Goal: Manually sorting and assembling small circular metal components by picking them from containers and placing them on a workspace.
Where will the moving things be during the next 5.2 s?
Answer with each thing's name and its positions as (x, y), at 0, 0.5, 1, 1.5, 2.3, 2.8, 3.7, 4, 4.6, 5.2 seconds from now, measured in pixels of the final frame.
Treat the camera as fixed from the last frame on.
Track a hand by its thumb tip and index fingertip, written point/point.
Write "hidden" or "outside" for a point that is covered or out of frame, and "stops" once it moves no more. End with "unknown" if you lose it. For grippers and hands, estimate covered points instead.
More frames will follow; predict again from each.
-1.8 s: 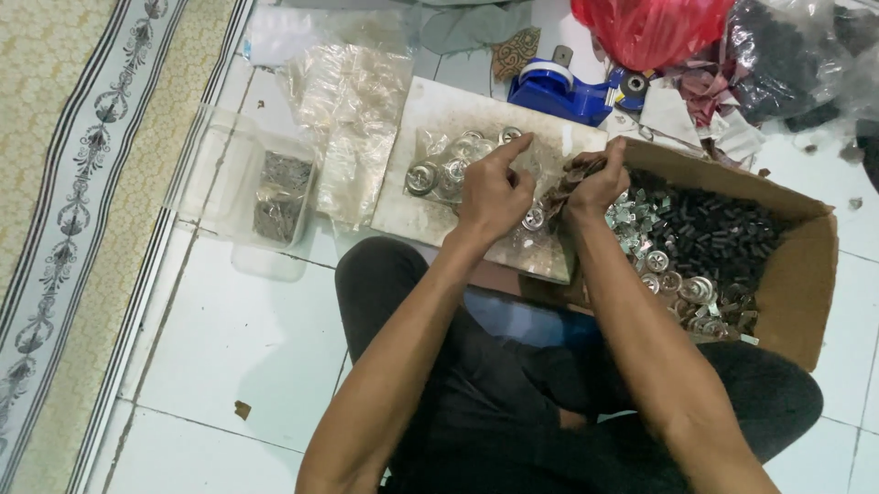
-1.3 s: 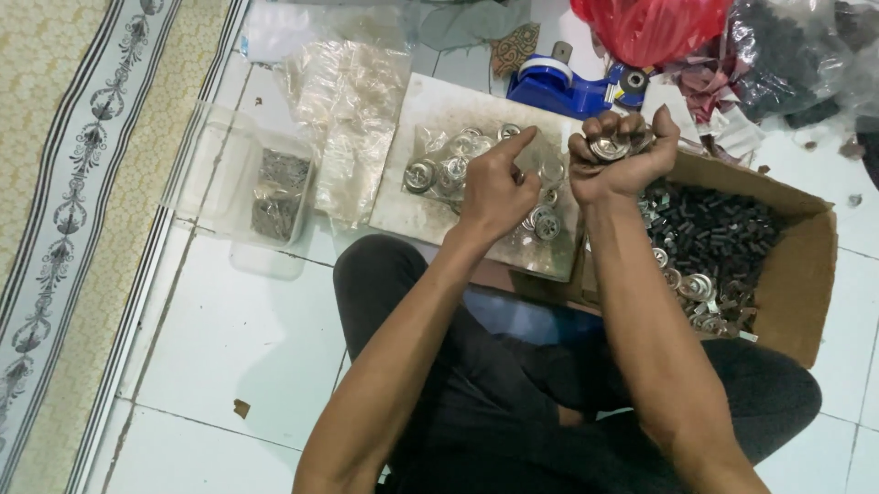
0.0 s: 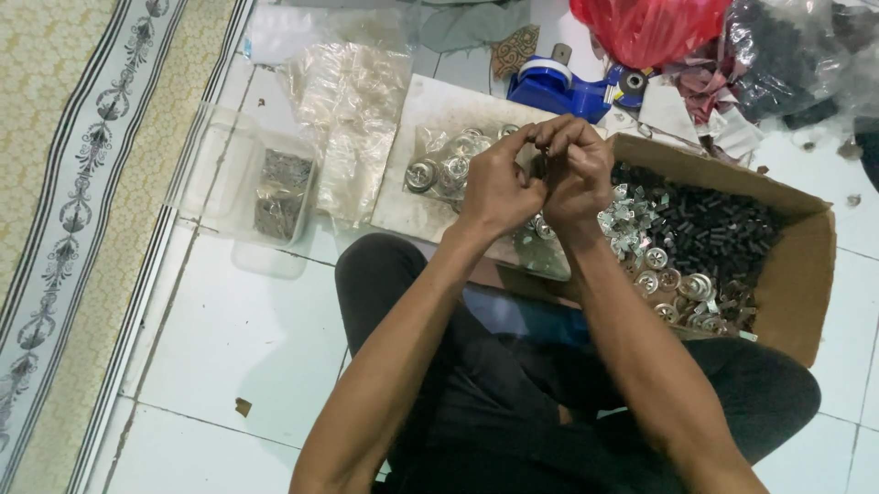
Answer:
clear plastic bag of metal discs: (460, 162) (457, 160) (506, 130) (468, 119) (482, 144) (474, 153) (465, 160) (461, 159) (460, 159) (455, 109)
handful of round metal discs: hidden hidden (530, 172) (503, 164) (530, 175) (566, 126) (556, 146) (537, 151) hidden hidden
left hand: (533, 185)/(535, 131) (522, 183)/(521, 126) (486, 112)/(500, 58) (476, 108)/(483, 61) (499, 146)/(512, 99) (511, 153)/(526, 108) (536, 165)/(542, 122) (531, 167)/(541, 122) (539, 168)/(536, 120) (464, 106)/(459, 54)
right hand: (573, 153)/(559, 158) (548, 149)/(560, 127) (548, 112)/(550, 102) (467, 179)/(500, 121) (493, 146)/(506, 143) (562, 110)/(563, 104) (553, 162)/(540, 138) (547, 158)/(536, 140) (628, 106)/(594, 132) (495, 213)/(567, 159)

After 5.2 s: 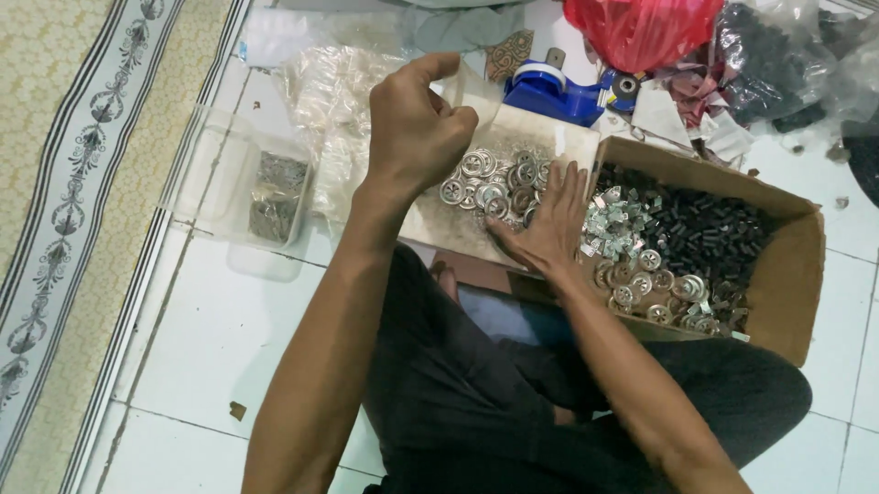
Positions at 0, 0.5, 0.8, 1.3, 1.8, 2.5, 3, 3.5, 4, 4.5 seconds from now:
clear plastic bag of metal discs: (446, 117) (464, 139) (461, 161) (445, 168) (447, 166) (444, 168) (445, 168) (426, 120) (459, 157) (443, 169)
handful of round metal discs: (522, 185) (512, 182) (546, 169) (570, 151) (550, 137) (540, 150) hidden hidden hidden hidden
handful of round metal discs: hidden hidden hidden hidden hidden hidden hidden (527, 187) (527, 182) (555, 169)
left hand: (455, 113)/(449, 64) (476, 146)/(476, 99) (497, 166)/(503, 117) (507, 178)/(518, 125) (518, 183)/(526, 131) (511, 179)/(515, 126) (513, 180)/(520, 125) (426, 109)/(423, 59) (489, 156)/(492, 109) (511, 178)/(515, 128)
right hand: (489, 219)/(559, 165) (493, 177)/(498, 174) (540, 156)/(530, 147) (596, 122)/(578, 119) (573, 111)/(564, 92) (556, 129)/(540, 119) (566, 135)/(525, 128) (525, 177)/(564, 146) (496, 184)/(521, 175) (572, 138)/(564, 162)

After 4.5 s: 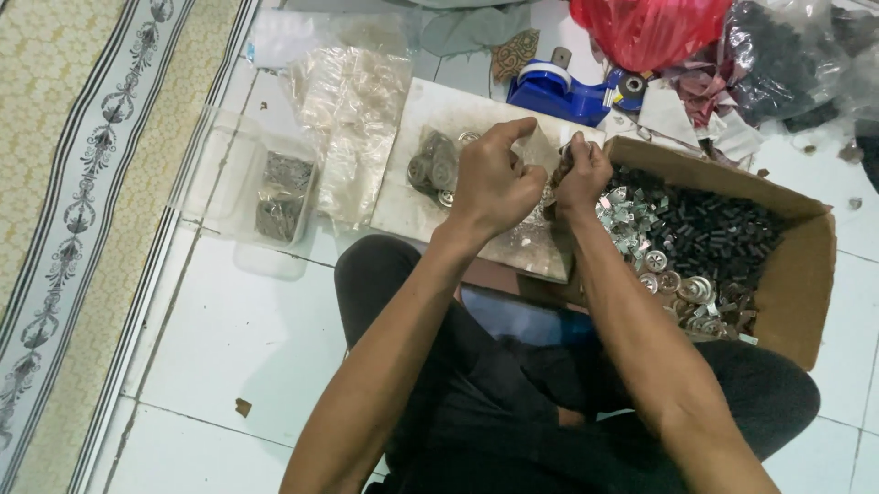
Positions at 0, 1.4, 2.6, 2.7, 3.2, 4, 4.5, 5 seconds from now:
clear plastic bag of metal discs: (453, 162) (454, 163) (489, 123) (478, 98) (434, 107) (455, 123) (453, 162) (457, 166)
handful of round metal discs: hidden hidden hidden hidden (486, 158) (488, 172) (555, 160) (597, 137)
left hand: (523, 172)/(528, 121) (533, 183)/(534, 129) (498, 129)/(497, 79) (488, 95)/(481, 48) (441, 83)/(442, 33) (461, 106)/(467, 62) (518, 155)/(529, 126) (532, 173)/(538, 134)
right hand: (583, 133)/(574, 158) (589, 110)/(586, 123) (532, 119)/(527, 102) (514, 90)/(511, 63) (488, 176)/(489, 125) (482, 174)/(483, 158) (521, 155)/(534, 151) (598, 121)/(606, 118)

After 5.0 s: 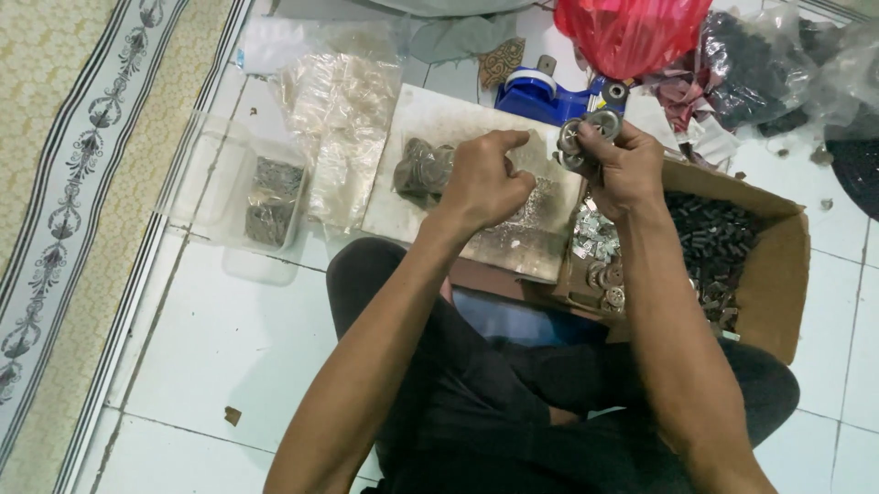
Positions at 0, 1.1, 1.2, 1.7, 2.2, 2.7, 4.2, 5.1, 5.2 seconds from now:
clear plastic bag of metal discs: (446, 169) (447, 169) (447, 170) (446, 168) (440, 167) (437, 105) (441, 172) (450, 176) (449, 177)
handful of round metal discs: (582, 140) (541, 145) (526, 159) hidden hidden hidden hidden hidden hidden
handful of round metal discs: hidden hidden hidden hidden hidden (494, 195) hidden (564, 132) (569, 129)
left hand: (519, 175)/(524, 137) (523, 178)/(521, 132) (521, 175)/(522, 132) (521, 182)/(516, 135) (514, 177)/(508, 132) (430, 91)/(431, 49) (507, 166)/(513, 139) (525, 201)/(530, 159) (520, 203)/(527, 160)
right hand: (583, 124)/(591, 121) (537, 164)/(535, 155) (535, 174)/(532, 159) (555, 89)/(535, 121) (539, 145)/(554, 97) (465, 85)/(469, 93) (486, 209)/(501, 192) (562, 131)/(563, 145) (571, 130)/(571, 143)

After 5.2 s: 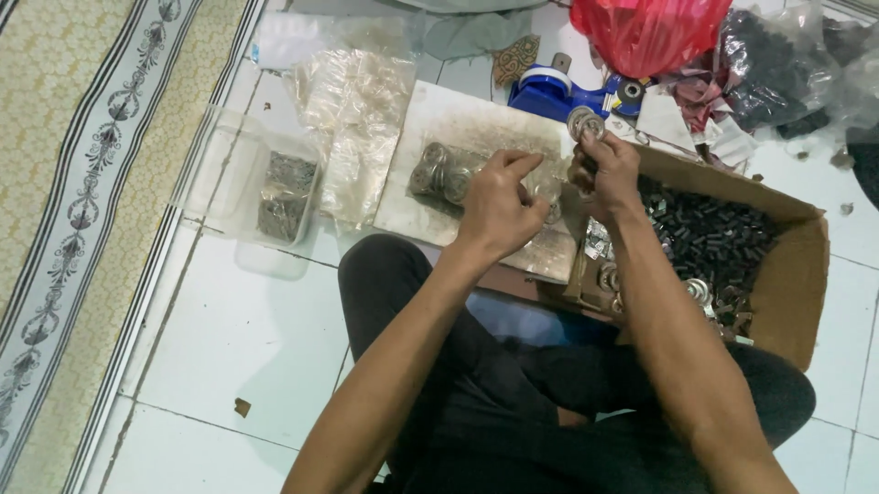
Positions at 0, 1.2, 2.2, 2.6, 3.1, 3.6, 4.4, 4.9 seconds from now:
clear plastic bag of metal discs: (461, 176) (468, 176) (465, 174) (473, 162) (443, 112) (469, 158) (468, 175) (469, 174)
handful of round metal discs: (584, 129) (566, 174) hidden hidden hidden hidden hidden hidden
handful of round metal discs: hidden hidden hidden (533, 193) (533, 193) (529, 199) (587, 176) (604, 162)
left hand: (533, 203)/(541, 160) (540, 207)/(542, 153) (535, 206)/(537, 157) (501, 144)/(499, 109) (426, 83)/(433, 58) (511, 157)/(520, 127) (535, 201)/(545, 163) (532, 200)/(539, 159)
right hand: (586, 130)/(586, 144) (590, 141)/(585, 155) (554, 140)/(569, 95) (518, 148)/(513, 146) (523, 111)/(521, 92) (510, 193)/(531, 195) (637, 132)/(613, 161) (648, 120)/(612, 129)

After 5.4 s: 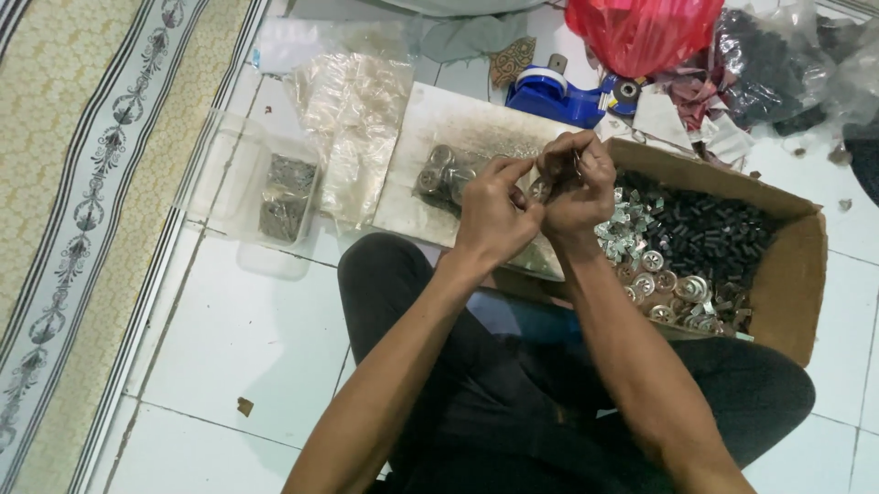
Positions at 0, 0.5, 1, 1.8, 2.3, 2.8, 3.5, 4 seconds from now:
clear plastic bag of metal discs: (461, 176) (463, 177) (475, 161) (453, 135) (457, 177) stops
handful of round metal discs: hidden hidden (523, 202) (500, 182) (522, 191) (542, 199) (550, 176) hidden
left hand: (529, 206)/(532, 163) (528, 204)/(533, 162) (496, 162)/(493, 122) (455, 119)/(458, 89) (518, 173)/(521, 138) (518, 184)/(523, 150) (520, 200)/(525, 152) (518, 198)/(518, 151)
right hand: (587, 161)/(562, 154) (574, 178)/(560, 167) (517, 161)/(515, 155) (491, 183)/(496, 169) (504, 181)/(521, 185) (557, 143)/(561, 171) (570, 146)/(572, 155) (548, 145)/(558, 135)

